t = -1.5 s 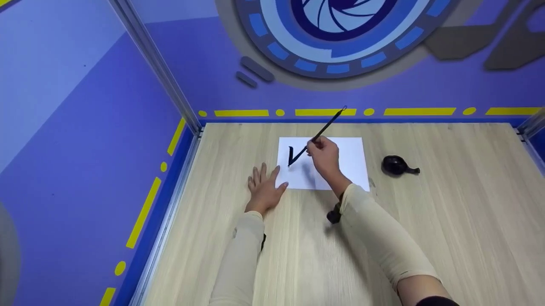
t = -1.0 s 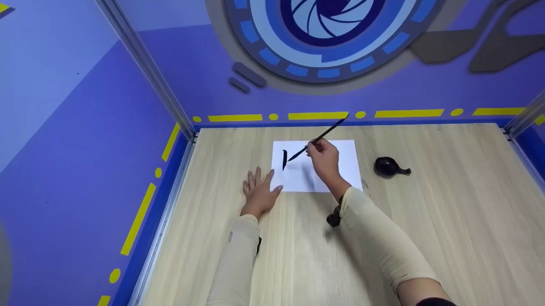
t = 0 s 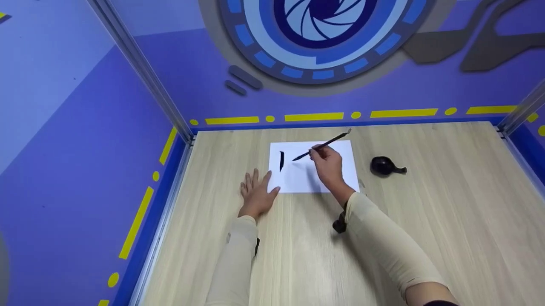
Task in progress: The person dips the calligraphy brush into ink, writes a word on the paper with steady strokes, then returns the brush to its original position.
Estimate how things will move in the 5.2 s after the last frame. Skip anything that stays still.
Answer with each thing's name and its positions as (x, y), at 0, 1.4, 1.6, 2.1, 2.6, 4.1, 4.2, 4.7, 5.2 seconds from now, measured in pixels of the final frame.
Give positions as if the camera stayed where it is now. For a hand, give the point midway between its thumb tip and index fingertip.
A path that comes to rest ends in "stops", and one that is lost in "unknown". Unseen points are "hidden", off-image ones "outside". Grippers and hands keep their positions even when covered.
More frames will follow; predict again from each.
black calligraphy brush: (321, 146) (315, 146) (311, 148) (306, 148) (301, 150) (313, 134) (314, 135) (316, 138) (317, 142)
right hand: (313, 153) (307, 152) (305, 152) (301, 152) (297, 154) (308, 145) stops

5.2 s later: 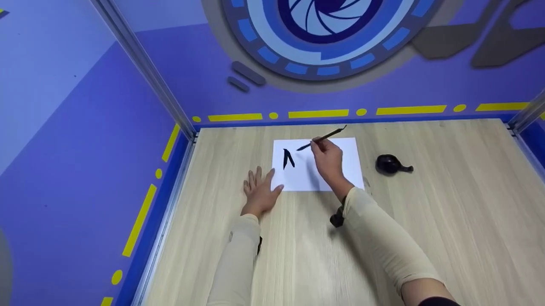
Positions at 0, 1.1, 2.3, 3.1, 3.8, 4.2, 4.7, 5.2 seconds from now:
black calligraphy brush: (321, 139) (314, 143) (312, 144) (324, 141) (332, 149) (335, 150) stops
right hand: (313, 146) (309, 148) (309, 152) (318, 150) (324, 155) stops

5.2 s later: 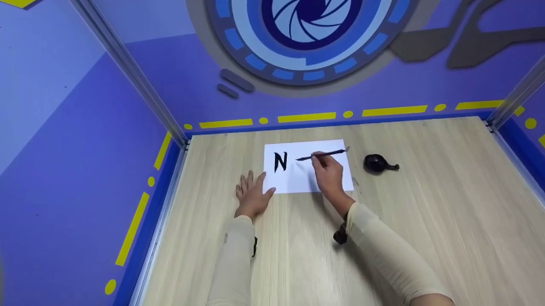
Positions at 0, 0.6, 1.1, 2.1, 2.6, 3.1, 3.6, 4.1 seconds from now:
black calligraphy brush: (321, 155) (320, 154) (319, 152) (317, 150) (316, 150) stops

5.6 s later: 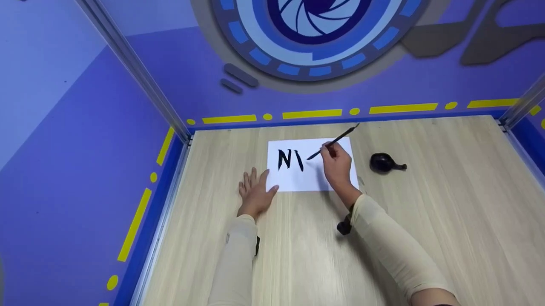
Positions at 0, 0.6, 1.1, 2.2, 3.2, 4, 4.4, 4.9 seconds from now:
black calligraphy brush: (331, 143) (330, 147) (326, 148) (322, 151) (336, 154) stops
right hand: (324, 151) (323, 152) (320, 152) (316, 159) (327, 158) (333, 159) (334, 157) (331, 155)

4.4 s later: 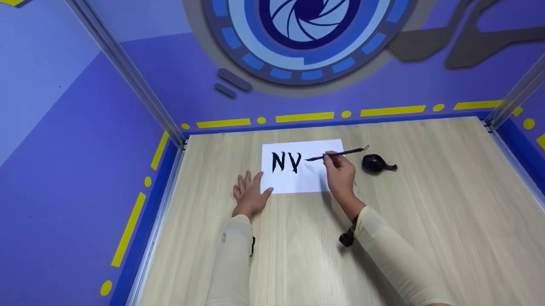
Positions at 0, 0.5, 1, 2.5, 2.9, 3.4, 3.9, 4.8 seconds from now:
black calligraphy brush: (336, 155) (332, 154) (329, 152) (324, 151) stops
right hand: (327, 158) (324, 156) (322, 155) (319, 154) (317, 155) (317, 157) (317, 158) (316, 161)

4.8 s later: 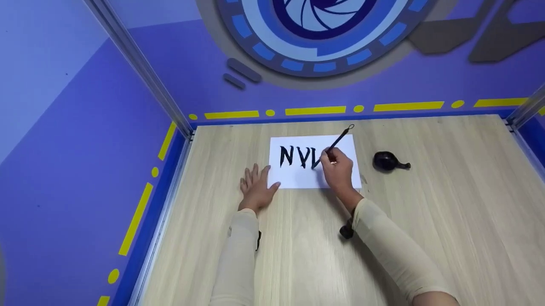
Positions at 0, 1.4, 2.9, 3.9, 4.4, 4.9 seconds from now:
black calligraphy brush: (331, 148) (356, 148) (345, 149) stops
right hand: (326, 157) (346, 151) (338, 152) stops

